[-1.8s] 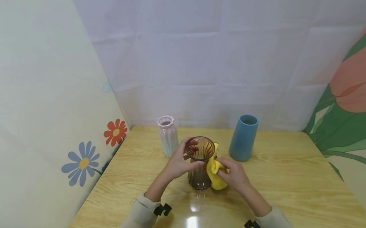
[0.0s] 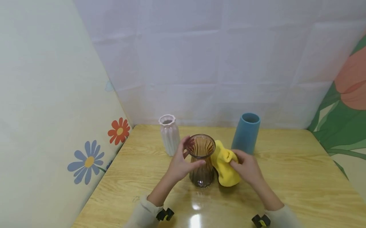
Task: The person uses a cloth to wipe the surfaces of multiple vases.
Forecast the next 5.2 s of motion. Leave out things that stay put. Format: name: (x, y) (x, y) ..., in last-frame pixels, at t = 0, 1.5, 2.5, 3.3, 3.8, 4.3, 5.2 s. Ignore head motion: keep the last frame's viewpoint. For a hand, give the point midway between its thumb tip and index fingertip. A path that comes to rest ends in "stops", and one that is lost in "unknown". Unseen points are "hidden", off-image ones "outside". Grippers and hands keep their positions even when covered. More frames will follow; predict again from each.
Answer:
yellow cleaning cloth: (225, 164) (218, 164) (219, 172) (220, 174) (221, 174) (227, 153) (218, 158)
right hand: (223, 156) (211, 158) (211, 165) (211, 171) (214, 170) (228, 146) (213, 153)

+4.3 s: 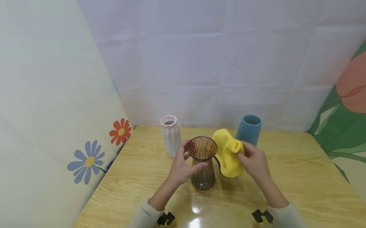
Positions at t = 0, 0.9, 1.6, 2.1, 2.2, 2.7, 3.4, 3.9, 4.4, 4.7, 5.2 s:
yellow cleaning cloth: (228, 154) (219, 159) (218, 167) (219, 172) (219, 174) (220, 175) (221, 176) (226, 162) (222, 150) (221, 152) (219, 160)
right hand: (229, 147) (214, 154) (211, 160) (211, 164) (211, 165) (211, 170) (211, 174) (224, 155) (222, 145) (218, 147) (212, 154)

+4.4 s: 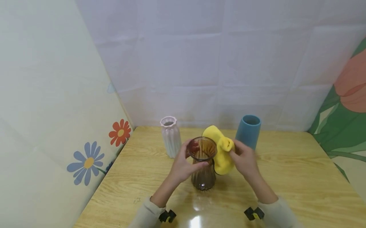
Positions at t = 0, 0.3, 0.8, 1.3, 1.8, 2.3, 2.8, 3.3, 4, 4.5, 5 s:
yellow cleaning cloth: (221, 150) (220, 152) (219, 160) (219, 166) (219, 172) (220, 174) (225, 168) (220, 150) (218, 156) (218, 160) (218, 165)
right hand: (221, 145) (217, 148) (212, 155) (211, 158) (210, 163) (211, 170) (220, 159) (217, 144) (212, 152) (211, 156) (210, 158)

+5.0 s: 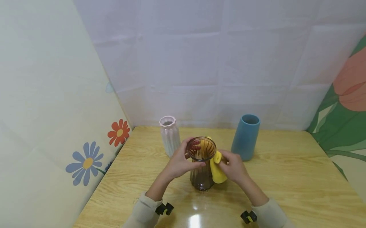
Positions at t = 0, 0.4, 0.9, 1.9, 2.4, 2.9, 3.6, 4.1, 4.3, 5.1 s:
yellow cleaning cloth: (217, 165) (218, 168) (218, 171) (219, 172) (226, 156) (219, 148) (218, 156) (219, 164) (218, 165) (219, 170)
right hand: (210, 157) (209, 158) (209, 164) (214, 172) (226, 148) (219, 143) (211, 151) (210, 155) (209, 156) (210, 164)

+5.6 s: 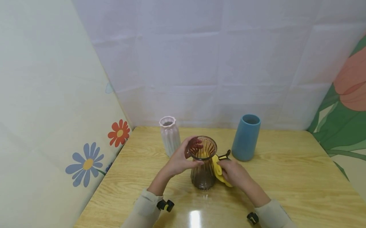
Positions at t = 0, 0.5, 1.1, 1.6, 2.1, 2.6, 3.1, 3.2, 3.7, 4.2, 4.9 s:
brown ribbed glass vase: (202, 163) (202, 162) (202, 160) (202, 156) (202, 153) (202, 150) (202, 148) (202, 147) (203, 145) (204, 142) (205, 139)
yellow cleaning cloth: (220, 170) (221, 171) (222, 169) (224, 166) (226, 162) (229, 161) (233, 161) (234, 161) (241, 160) (247, 161) (254, 161)
left hand: (194, 149) (194, 149) (194, 146) (194, 143) (193, 139) (194, 136) (195, 134) (195, 133) (196, 131) (196, 129) (197, 125)
right hand: (213, 170) (214, 168) (216, 164) (220, 160) (223, 159) (228, 157) (235, 157) (237, 157) (246, 157) (253, 158) (261, 159)

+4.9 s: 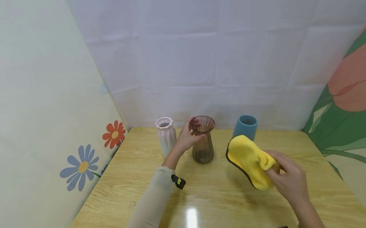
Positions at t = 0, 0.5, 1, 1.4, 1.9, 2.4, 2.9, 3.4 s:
yellow cleaning cloth: (251, 162) (262, 160) (274, 158) (280, 157) (286, 155) (289, 151) (287, 146) (283, 141)
left hand: (193, 126) (193, 124) (195, 121) (202, 120) (215, 119) (229, 119) (235, 120) (235, 120)
right hand: (258, 160) (270, 159) (284, 156) (294, 156) (302, 153) (303, 147) (299, 142) (293, 136)

